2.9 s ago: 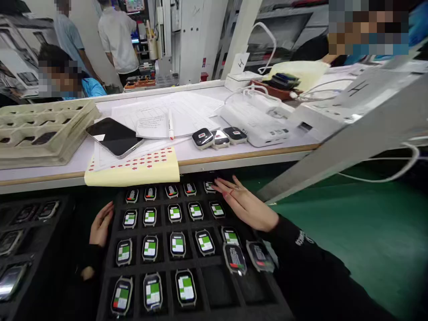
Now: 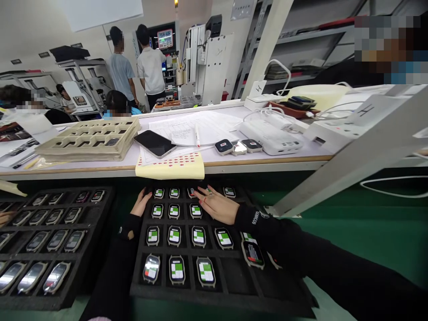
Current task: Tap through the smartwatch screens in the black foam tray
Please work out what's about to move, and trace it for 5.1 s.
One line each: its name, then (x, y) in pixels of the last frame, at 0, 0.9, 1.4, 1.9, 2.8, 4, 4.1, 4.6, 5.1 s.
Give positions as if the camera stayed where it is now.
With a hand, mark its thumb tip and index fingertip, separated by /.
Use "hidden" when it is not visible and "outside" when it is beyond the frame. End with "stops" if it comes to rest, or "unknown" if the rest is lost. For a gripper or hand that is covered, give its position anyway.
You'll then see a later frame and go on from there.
silver smartwatch body: (253, 253) (253, 253) (253, 253) (253, 253) (255, 254) (238, 270) stops
silver smartwatch body: (274, 259) (274, 259) (274, 259) (274, 259) (274, 259) (274, 259) (274, 259) (282, 255) (283, 253)
left hand: (149, 191)/(147, 187) (135, 201)/(141, 195) stops

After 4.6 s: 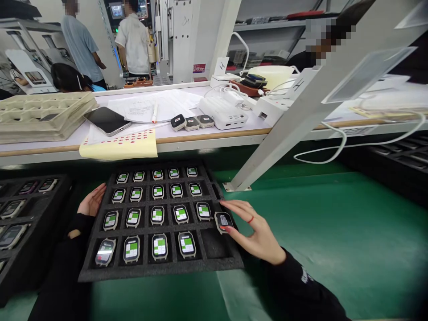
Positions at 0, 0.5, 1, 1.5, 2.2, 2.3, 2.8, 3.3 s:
silver smartwatch body: (224, 222) (226, 220) (202, 221) stops
right hand: (227, 222)/(222, 204) (223, 227)/(222, 205) (200, 231)/(195, 207) (233, 203)/(221, 192) (222, 208)/(215, 195) (223, 207)/(217, 194) (233, 203)/(241, 182) (225, 207)/(217, 191)

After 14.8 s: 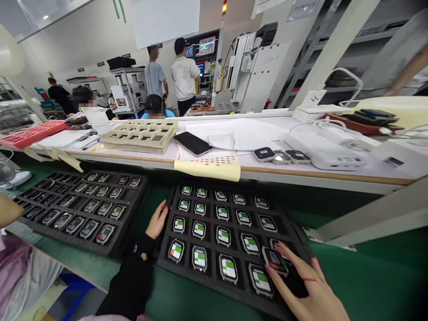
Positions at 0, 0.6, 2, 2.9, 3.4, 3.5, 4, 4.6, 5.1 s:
silver smartwatch body: (275, 260) (278, 259) (279, 257) (280, 257) (281, 261) (285, 265) (298, 290) stops
right hand: (272, 269)/(276, 242) (277, 265)/(283, 239) (278, 263)/(283, 238) (318, 284)/(304, 261) (277, 264)/(285, 241) (281, 269)/(293, 245) (310, 293)/(319, 266) (401, 269)/outside (235, 135)/(233, 130)

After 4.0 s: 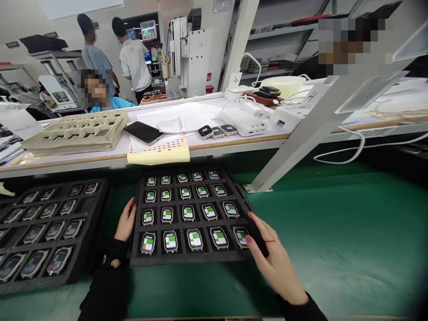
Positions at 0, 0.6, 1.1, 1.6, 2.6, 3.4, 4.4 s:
white pen with red tip: (183, 125) (183, 125) hidden hidden (187, 108) (186, 106) (174, 114)
right hand: (248, 236)/(251, 214) (285, 199)/(297, 175) (177, 121)/(175, 117) (149, 104)/(152, 106) (172, 113)/(176, 114) (171, 114)/(175, 115) (163, 114)/(169, 111)

